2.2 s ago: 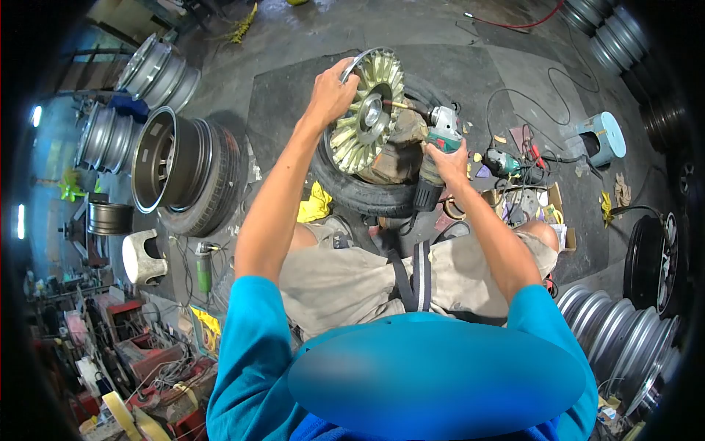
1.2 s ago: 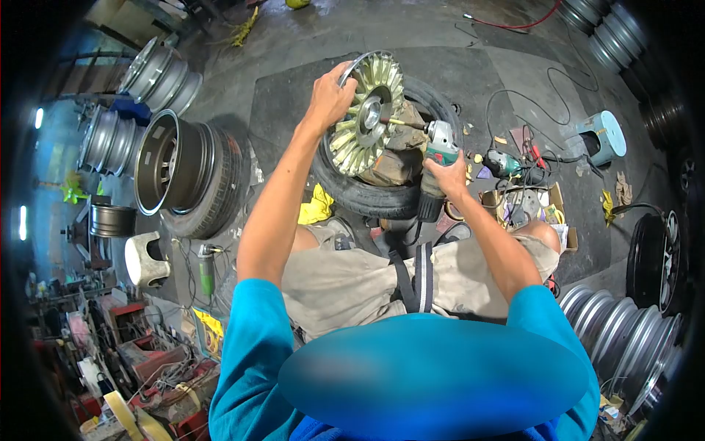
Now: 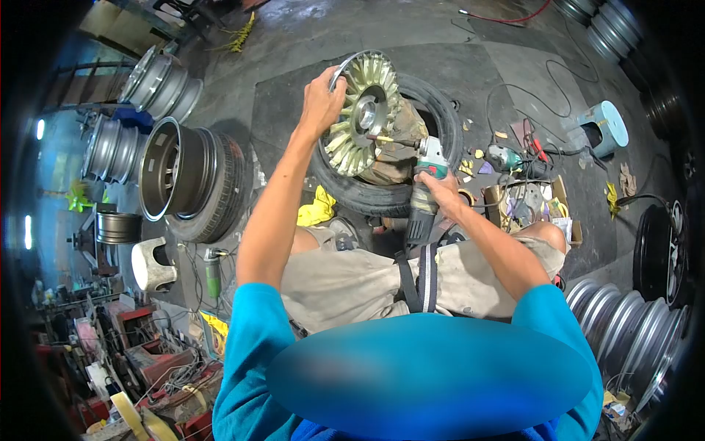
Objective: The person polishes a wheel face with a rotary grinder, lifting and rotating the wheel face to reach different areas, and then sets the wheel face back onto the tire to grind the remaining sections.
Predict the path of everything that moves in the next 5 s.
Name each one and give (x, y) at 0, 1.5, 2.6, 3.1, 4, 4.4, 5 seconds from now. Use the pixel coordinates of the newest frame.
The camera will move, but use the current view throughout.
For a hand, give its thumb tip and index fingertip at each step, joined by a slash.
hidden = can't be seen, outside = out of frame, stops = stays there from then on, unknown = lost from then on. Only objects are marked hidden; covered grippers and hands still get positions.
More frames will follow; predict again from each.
green and grey rotary grinder: (426, 185) (433, 176) (434, 159) (435, 162) (439, 146) (440, 146) (436, 167)
right hand: (417, 176)/(427, 169) (422, 168)/(442, 158) (424, 152)/(446, 143) (422, 157)/(447, 145) (427, 142)/(451, 129) (427, 143)/(453, 130) (424, 161)/(447, 148)

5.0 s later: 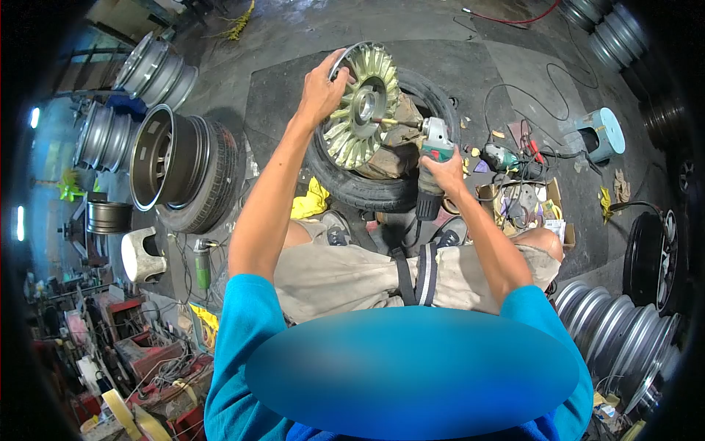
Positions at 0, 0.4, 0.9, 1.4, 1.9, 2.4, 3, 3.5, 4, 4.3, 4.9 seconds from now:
green and grey rotary grinder: (434, 163) (434, 162) (435, 161) (437, 152) (435, 151) (419, 172) (418, 169) (431, 162) (426, 167) (419, 170) (432, 156)
right hand: (422, 157)/(445, 145) (421, 156)/(443, 146) (423, 155)/(443, 143) (425, 146)/(452, 134) (422, 146)/(448, 134) (409, 164)/(435, 155) (406, 162)/(437, 151) (418, 157)/(447, 145) (414, 161)/(444, 151) (408, 160)/(429, 150) (417, 154)/(449, 137)

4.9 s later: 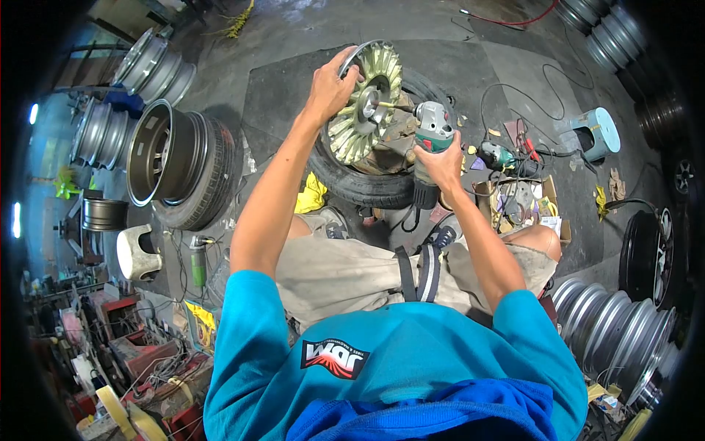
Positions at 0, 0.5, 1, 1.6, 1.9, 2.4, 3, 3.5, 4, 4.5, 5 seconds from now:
green and grey rotary grinder: (431, 150) (432, 156) (431, 156) (429, 157) (434, 145) (429, 145) (428, 150) (429, 163) (437, 145) (452, 154) (426, 136)
left hand: (357, 67)/(355, 48) (356, 67)/(355, 47) (356, 67)/(355, 48) (359, 58)/(353, 47) (360, 59)/(356, 48) (360, 60)/(356, 50) (356, 59)/(353, 49) (365, 55)/(361, 45) (382, 51)/(372, 39) (328, 119)/(327, 103) (331, 60)/(326, 54)
right hand: (416, 148)/(447, 132) (419, 152)/(450, 137) (417, 149)/(445, 136) (418, 149)/(439, 137) (425, 135)/(443, 128) (419, 136)/(437, 127) (415, 144)/(440, 131) (419, 156)/(438, 148) (429, 136)/(446, 128) (444, 144)/(460, 134) (416, 124)/(435, 114)

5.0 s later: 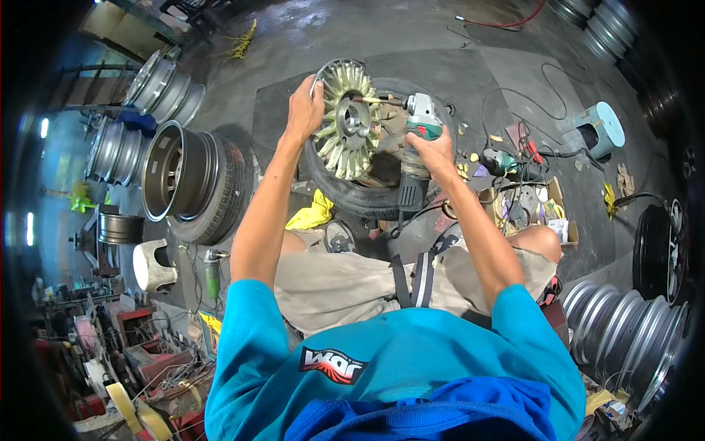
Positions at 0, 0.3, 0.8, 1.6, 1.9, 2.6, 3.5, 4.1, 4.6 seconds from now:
multi-spoke metal wheel face: (347, 119) (345, 120) (349, 119) (351, 119) (349, 119) (350, 119) (352, 119) (356, 119) (365, 115)
green and grey rotary grinder: (419, 147) (411, 152) (413, 154) (418, 152) (420, 168) (423, 159) (422, 166) (421, 168) (427, 164)
right hand: (407, 136)/(427, 124) (399, 142)/(425, 130) (401, 144)/(424, 135) (408, 141)/(428, 134) (408, 161)/(438, 149) (409, 153)/(441, 139) (407, 161)/(438, 145) (409, 162)/(439, 150) (414, 156)/(444, 148)

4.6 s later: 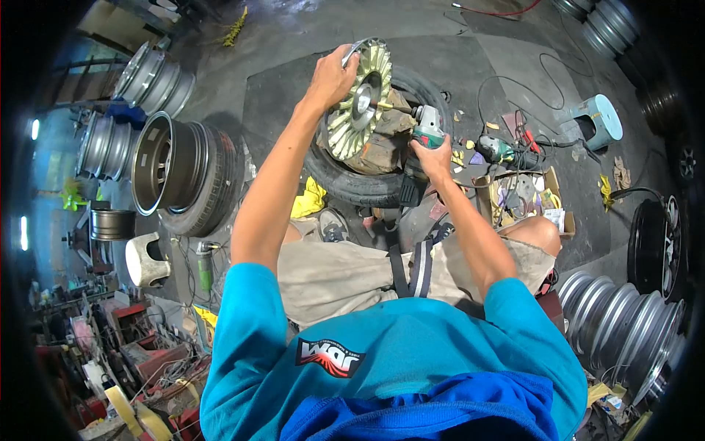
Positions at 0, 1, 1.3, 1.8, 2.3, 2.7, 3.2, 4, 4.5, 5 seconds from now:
multi-spoke metal wheel face: (360, 100) (368, 96) (367, 97) (367, 99) (347, 112) (362, 98) stops
green and grey rotary grinder: (423, 151) (417, 163) (414, 174) (418, 179) (429, 177) (423, 164) (425, 153) (429, 150) (422, 162) (420, 163)
left hand: (357, 54)/(351, 46) (378, 43)/(370, 38) (373, 46)/(365, 42) (368, 60)/(357, 48) (316, 92)/(323, 68) (347, 59)/(344, 56) (348, 55)/(344, 56) (356, 54)/(350, 55) (352, 56)/(346, 57) (349, 57)/(344, 57)
right hand: (410, 142)/(441, 135) (408, 154)/(431, 148) (405, 162)/(422, 157) (411, 163)/(412, 162) (417, 168)/(426, 158) (412, 156)/(447, 147) (412, 145)/(447, 138) (416, 143)/(452, 136) (409, 155)/(441, 148) (409, 154)/(435, 148)

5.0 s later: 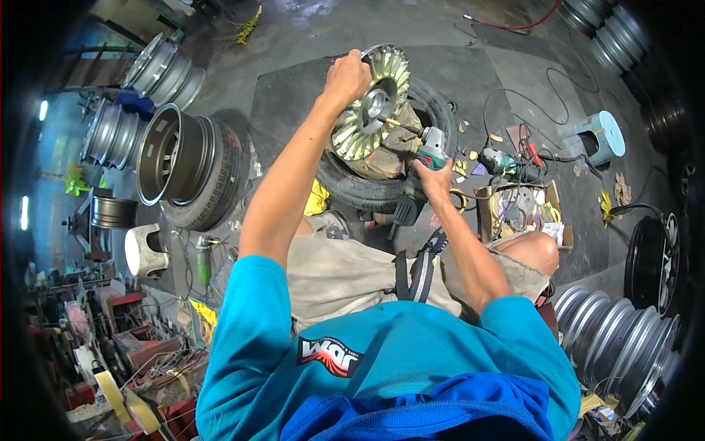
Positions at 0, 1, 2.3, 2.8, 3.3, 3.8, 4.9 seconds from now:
multi-spoke metal wheel face: (371, 104) (368, 105) (380, 104) (373, 113) (374, 101) (373, 99) (357, 104)
green and grey rotary grinder: (424, 171) (417, 182) (425, 185) (445, 187) (438, 182) (433, 151) (408, 150)
left hand: (362, 63)/(356, 62) (353, 66)/(348, 64) (382, 67)/(372, 62) (336, 133)/(327, 128) (354, 67)/(346, 52) (358, 74)/(349, 55) (331, 86)/(318, 69)
right hand: (414, 161)/(440, 157) (408, 171)/(426, 167) (418, 173)/(431, 167) (439, 175)/(455, 169) (431, 172)/(447, 161) (421, 141)/(456, 138) (404, 133)/(405, 131)

